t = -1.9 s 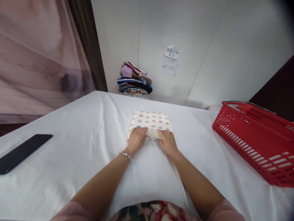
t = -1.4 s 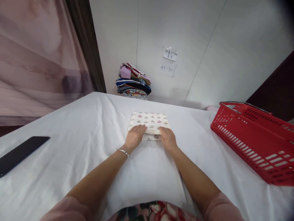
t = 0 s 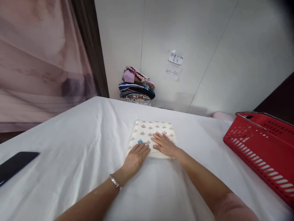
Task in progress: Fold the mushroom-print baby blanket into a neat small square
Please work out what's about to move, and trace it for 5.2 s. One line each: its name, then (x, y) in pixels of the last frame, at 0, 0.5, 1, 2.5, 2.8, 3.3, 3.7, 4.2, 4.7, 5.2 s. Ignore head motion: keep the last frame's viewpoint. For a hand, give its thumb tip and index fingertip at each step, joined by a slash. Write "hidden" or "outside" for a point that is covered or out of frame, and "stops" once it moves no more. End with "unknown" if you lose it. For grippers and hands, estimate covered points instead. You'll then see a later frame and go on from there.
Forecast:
right hand: (153, 147)/(150, 140) (158, 135)/(157, 128) (146, 134)/(145, 127) (176, 138)/(176, 135) (177, 146)/(178, 143) (174, 148)/(173, 144) (173, 150)/(174, 144) (173, 154)/(170, 151) (172, 154)/(169, 154) (170, 157)/(166, 153)

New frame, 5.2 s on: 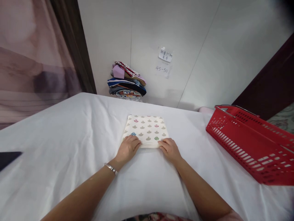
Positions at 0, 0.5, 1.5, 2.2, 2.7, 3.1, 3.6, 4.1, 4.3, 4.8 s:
left hand: (140, 143)/(142, 144) (143, 143)/(144, 144) (137, 141)/(135, 145) (127, 137)/(125, 133) (128, 138)/(125, 132) (130, 138)/(127, 132) (126, 138)/(125, 132) stops
right hand: (161, 146)/(158, 143) (158, 144)/(155, 144) (165, 142)/(162, 142) (162, 129)/(163, 132) (158, 121)/(161, 121) (159, 120)/(162, 121) (158, 121)/(162, 120) (135, 126)/(136, 120) (133, 125)/(134, 119) (128, 128)/(129, 121)

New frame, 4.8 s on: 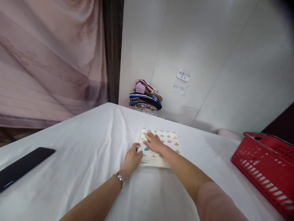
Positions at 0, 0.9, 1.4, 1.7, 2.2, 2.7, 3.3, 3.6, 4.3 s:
left hand: (140, 151)/(140, 145) (140, 151)/(140, 145) (142, 150)/(141, 145) (143, 149)/(140, 145) (143, 149)/(140, 144) (139, 154)/(139, 153) (143, 162)/(142, 159) (141, 163)/(142, 161) (150, 159)/(151, 155)
right hand: (144, 141)/(145, 134) (166, 139)/(167, 135) (186, 156)/(183, 155) (183, 164)/(181, 161) (185, 163)/(181, 159) (184, 165)/(181, 158) (184, 165)/(181, 158) (185, 164)/(182, 159) (182, 164)/(179, 158)

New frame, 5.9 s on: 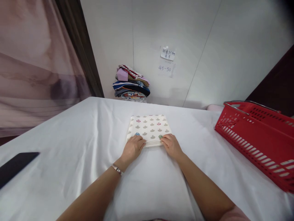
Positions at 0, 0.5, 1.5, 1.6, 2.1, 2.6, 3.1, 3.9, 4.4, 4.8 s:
left hand: (145, 143)/(146, 142) (145, 143)/(146, 143) (148, 144)/(149, 142) (148, 144)/(149, 143) (148, 142)/(148, 144) (148, 144)/(148, 146) (129, 145)/(128, 143) (131, 147)/(130, 145) (128, 147)/(128, 147) (128, 145)/(129, 148)
right hand: (163, 141)/(159, 141) (161, 143)/(159, 140) (158, 142)/(155, 140) (158, 142)/(155, 140) (158, 141)/(156, 142) (157, 143)/(152, 141) (157, 145)/(152, 143) stops

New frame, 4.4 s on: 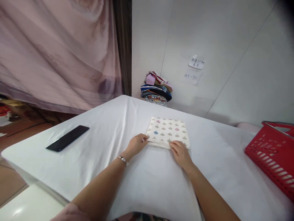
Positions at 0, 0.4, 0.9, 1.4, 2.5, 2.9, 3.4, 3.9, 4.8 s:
right hand: (174, 148)/(169, 144) (174, 148)/(169, 145) (174, 148)/(169, 144) (174, 148)/(169, 145) (173, 148)/(169, 145) (173, 148)/(169, 144) (173, 148)/(169, 144) (173, 147)/(169, 144) (181, 144)/(177, 141)

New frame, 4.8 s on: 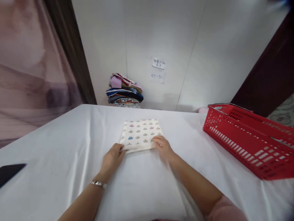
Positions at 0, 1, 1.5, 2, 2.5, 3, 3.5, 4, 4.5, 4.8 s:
mushroom-print baby blanket: (142, 134) (142, 135) (140, 136) (142, 136) (142, 139) (142, 139) (141, 138) (149, 144) stops
left hand: (124, 149)/(123, 149) (123, 152)/(124, 151) (136, 134)/(134, 128) (131, 132)/(128, 129) (129, 126)/(125, 126) (136, 127)/(132, 123) (128, 128)/(124, 126) (135, 142)/(127, 138) (138, 138)/(136, 132) (137, 139)/(135, 133)
right hand: (157, 142)/(153, 140) (163, 141)/(165, 146) (147, 132)/(148, 125) (154, 129)/(154, 126) (155, 130)/(157, 124) (147, 128)/(149, 123) (155, 135)/(157, 128) (169, 136)/(171, 127) (157, 143)/(156, 134) (156, 145)/(155, 139)

